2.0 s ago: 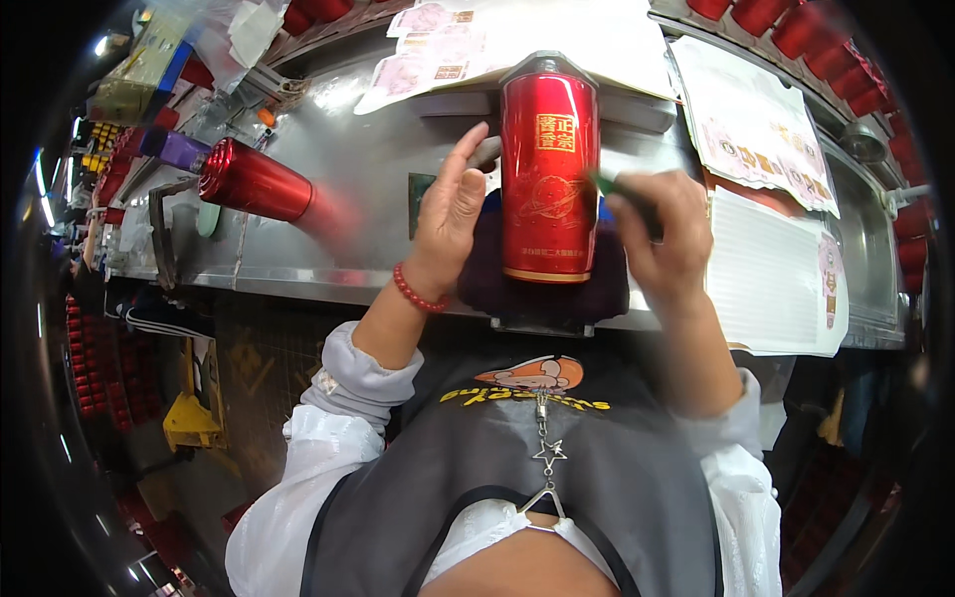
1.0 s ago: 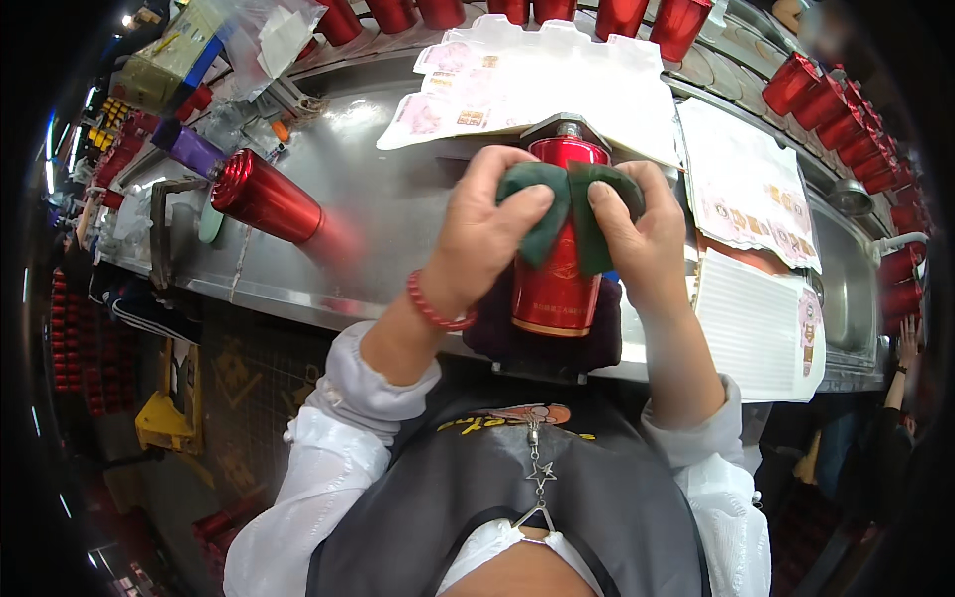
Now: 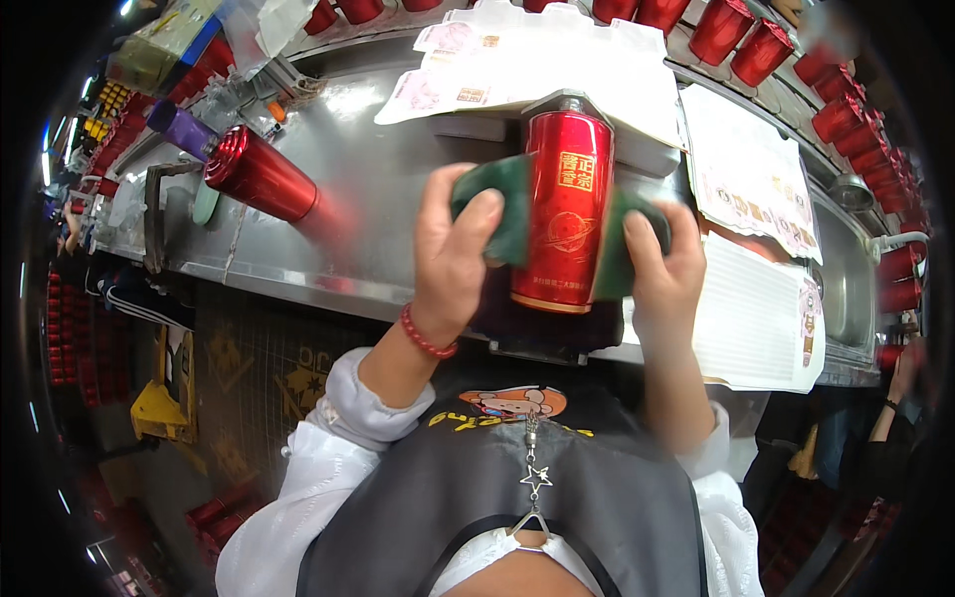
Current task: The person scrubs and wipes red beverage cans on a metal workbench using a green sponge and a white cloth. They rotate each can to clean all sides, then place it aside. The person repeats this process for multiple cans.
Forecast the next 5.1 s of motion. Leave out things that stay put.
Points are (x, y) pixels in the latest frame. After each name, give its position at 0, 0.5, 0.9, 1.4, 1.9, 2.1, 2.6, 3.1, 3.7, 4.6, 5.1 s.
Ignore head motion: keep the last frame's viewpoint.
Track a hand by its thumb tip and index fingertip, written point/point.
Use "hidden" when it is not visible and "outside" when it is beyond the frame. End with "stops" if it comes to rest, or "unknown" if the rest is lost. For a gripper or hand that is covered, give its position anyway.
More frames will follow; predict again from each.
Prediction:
green squeegee pad: (497, 206) (495, 214) (517, 196) (499, 151) (417, 275) (425, 276) (429, 285) (452, 285) (460, 283) hidden hidden
green squeegee pad: (630, 242) (621, 241) (639, 216) (633, 154) hidden hidden hidden hidden hidden hidden hidden
left hand: (501, 193)/(500, 179) (480, 201)/(486, 188) (508, 226)/(514, 198) (477, 146)/(485, 127) (384, 204)/(408, 252) (400, 212)/(420, 256) (412, 227)/(432, 263) (491, 301)/(481, 259) (493, 300)/(480, 269) (494, 293)/(480, 267) (534, 303)/(533, 212)
right hand: (625, 212)/(629, 208) (625, 223)/(622, 216) (614, 228)/(619, 217) (616, 165)/(630, 155) (781, 197)/(773, 184) (748, 146)/(732, 135) (688, 108)/(673, 93) (688, 116)/(667, 93) (687, 121)/(669, 111) (691, 117)/(695, 109) (780, 137)/(795, 137)

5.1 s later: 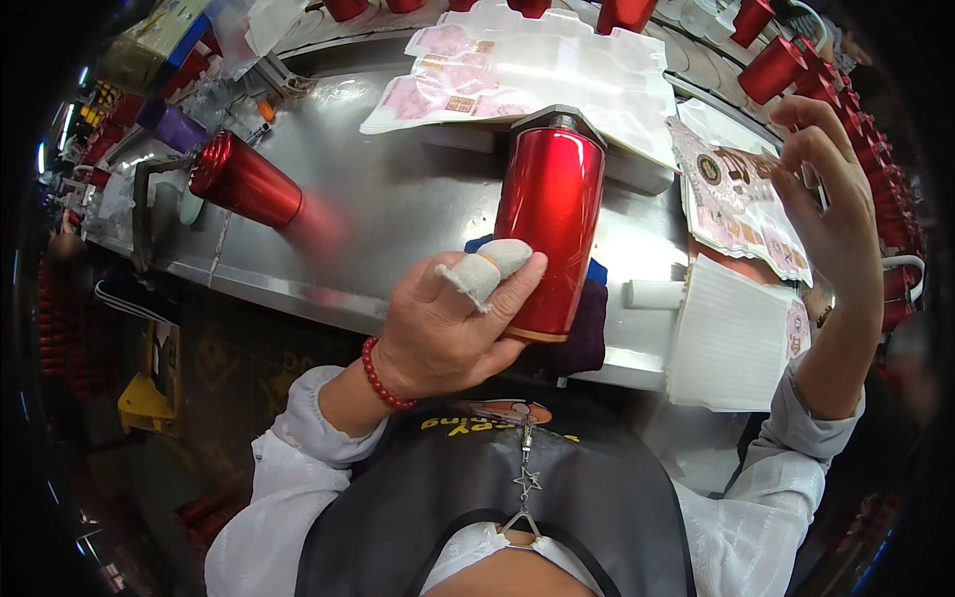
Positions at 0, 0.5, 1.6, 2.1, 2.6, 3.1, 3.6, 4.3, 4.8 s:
green squeegee pad: hidden (752, 208) hidden hidden hidden (631, 161) hidden hidden hidden
decal with gold characters: (731, 172) (614, 297) (557, 241) (538, 239) (542, 245) (558, 234) (552, 230) (553, 222) (549, 223)
left hand: (516, 324)/(518, 234) (521, 318)/(511, 229) (556, 170)/(545, 161) (522, 166)/(528, 158) (531, 163)/(544, 153) (543, 170)/(547, 141) (551, 238)/(551, 150) (506, 252)/(514, 155) (495, 291)/(510, 181)
right hand: (784, 170)/(800, 171) (691, 215)/(714, 210) (584, 179)/(600, 169) (549, 174)/(558, 161) (554, 176)/(565, 162) (598, 162)/(602, 146) (563, 231)/(580, 154) (572, 261)/(588, 177) (566, 276)/(584, 181)

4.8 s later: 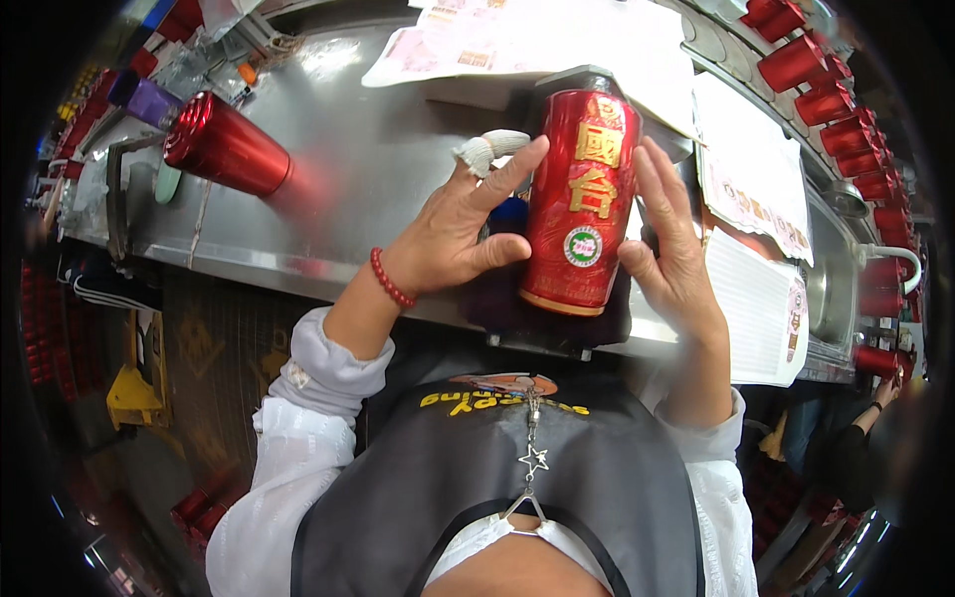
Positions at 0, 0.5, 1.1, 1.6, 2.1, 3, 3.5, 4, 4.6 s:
left hand: (532, 267)/(548, 147) (555, 263)/(575, 156) (569, 233)/(585, 118) (573, 226)/(586, 107) (570, 232)/(589, 120) (545, 275)/(565, 131) (537, 274)/(552, 128) (539, 278)/(559, 134) (564, 306)/(585, 215)
right hand: (608, 253)/(624, 154) (596, 253)/(612, 151) (599, 220)/(616, 130) (597, 212)/(615, 116) (593, 230)/(611, 129) (590, 300)/(630, 148) stops

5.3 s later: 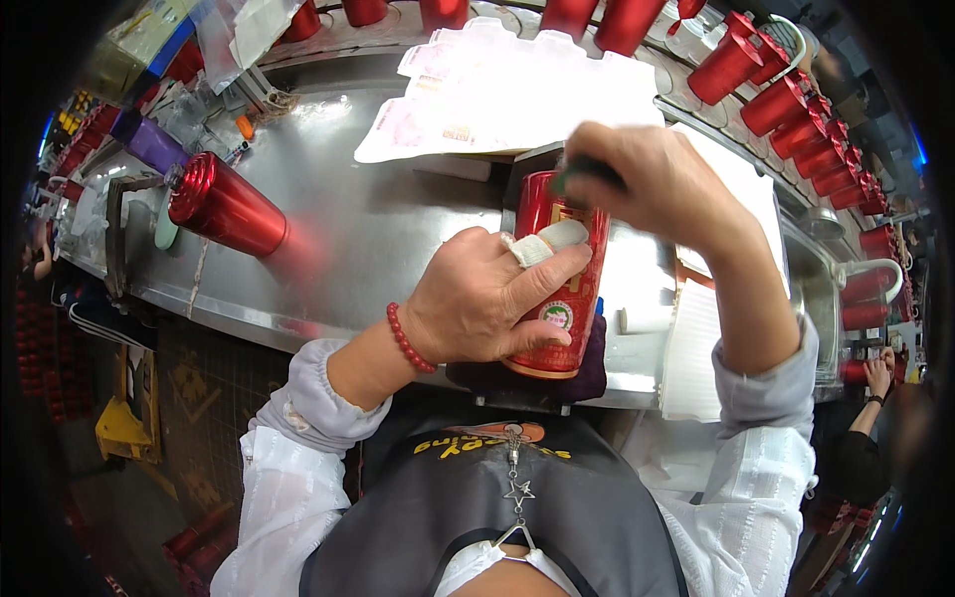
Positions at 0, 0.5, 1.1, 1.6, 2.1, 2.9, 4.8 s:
green squeegee pad: hidden hidden (480, 247) (470, 263) (513, 300) (469, 273) hidden
green squeegee pad: (586, 179) (618, 177) (585, 151) (631, 291) (583, 328) (614, 288) (608, 286)
left hand: (566, 341)/(575, 252) (554, 258)/(567, 185) (452, 224)/(475, 222) (477, 259)/(482, 236) (499, 299)/(494, 277) (469, 267)/(470, 252) (569, 223)/(593, 174)
right hand: (591, 171)/(596, 144) (607, 175)/(617, 158) (566, 187)/(571, 176) (628, 268)/(629, 265) (588, 307)/(601, 299) (616, 264)/(617, 256) (609, 261)/(608, 258)

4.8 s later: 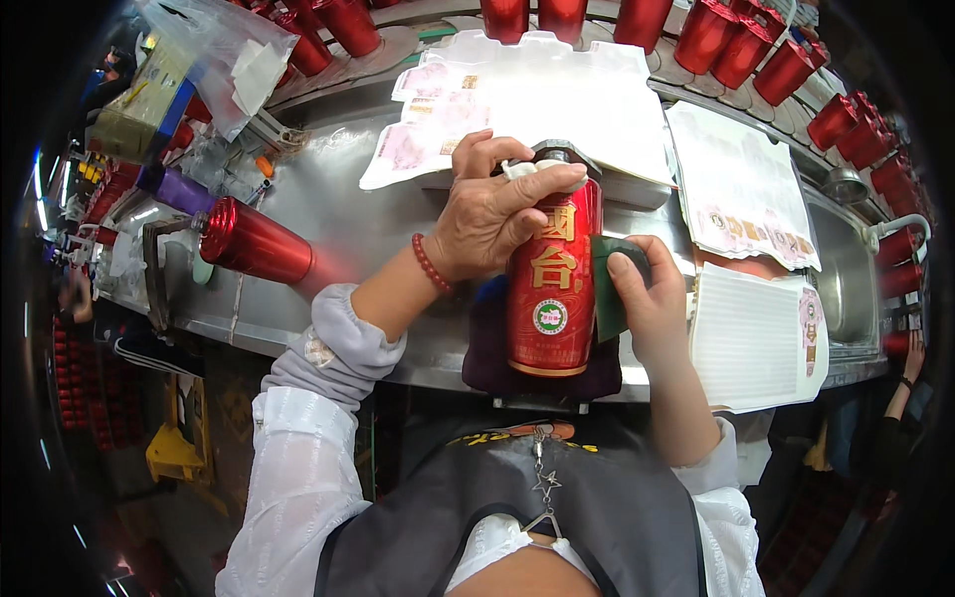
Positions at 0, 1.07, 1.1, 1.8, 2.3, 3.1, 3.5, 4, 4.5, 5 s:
green squeegee pad: (615, 281) (578, 267) (552, 297) (612, 314) (590, 253) (617, 333) (597, 340) stops
left hand: (554, 223)/(578, 170) (539, 380)/(498, 281) (539, 373)/(502, 279) (561, 362)/(505, 265) (552, 358)/(497, 261) (516, 355)/(525, 309) (534, 320)/(563, 260) (542, 339)/(572, 282) (511, 251)/(543, 204) (537, 224)/(571, 179)
right hand: (611, 255)/(613, 252) (579, 266)/(582, 252) (572, 296)/(575, 283) (606, 296)/(613, 294) (562, 278)/(570, 259) (606, 314)/(607, 316) (591, 319)/(596, 320) stops

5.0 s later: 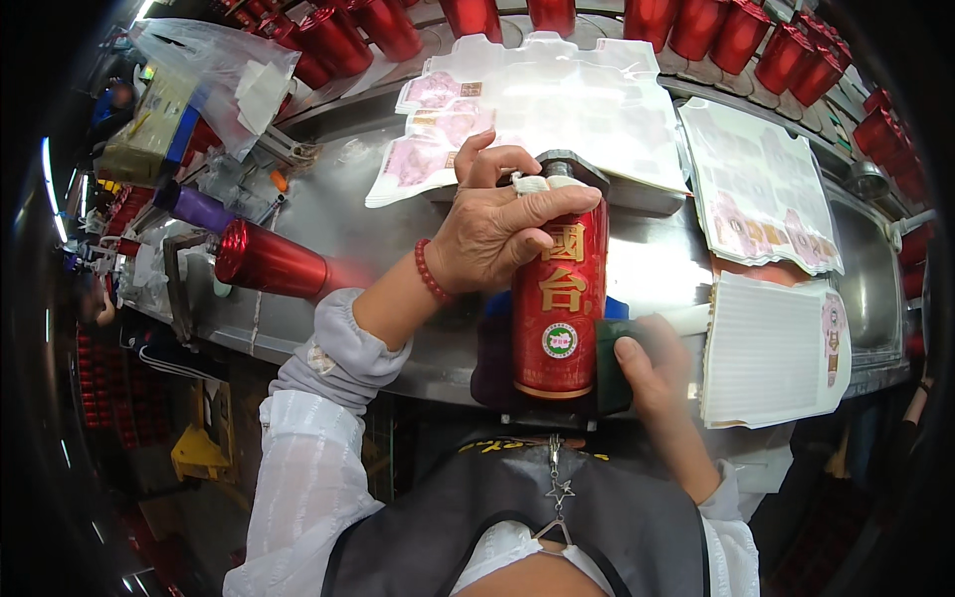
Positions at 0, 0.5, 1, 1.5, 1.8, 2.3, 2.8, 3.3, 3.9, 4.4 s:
red bottle with gold lettering: (558, 288) (558, 288) (558, 288) (562, 274) (563, 273) (559, 269) (562, 280) (562, 280) (521, 312) (308, 511)
green squeegee pad: (618, 360) (620, 358) (629, 346) (591, 312) (606, 342) (576, 430) (615, 330) (570, 391) hidden hidden
decal with gold characters: (561, 290) (561, 290) (561, 290) (565, 269) (581, 271) (562, 265) (563, 282) (563, 282) (517, 334) (307, 514)
left hand: (560, 249)/(594, 196) (537, 279)/(559, 211) (574, 305)/(603, 240) (548, 371)/(501, 292) (561, 374)/(507, 283) (555, 380)/(516, 282) (550, 371)/(578, 286) (510, 307)/(517, 242) (492, 199)/(517, 204) (249, 528)/(248, 513)
right hand: (615, 339)/(622, 338) (617, 338)/(623, 334) (626, 328)/(634, 316) (586, 322)/(590, 298) (597, 348)/(594, 332) (598, 408)/(584, 397) (607, 317)/(611, 310) (590, 402)/(586, 385) outside (543, 21)/(544, 11)

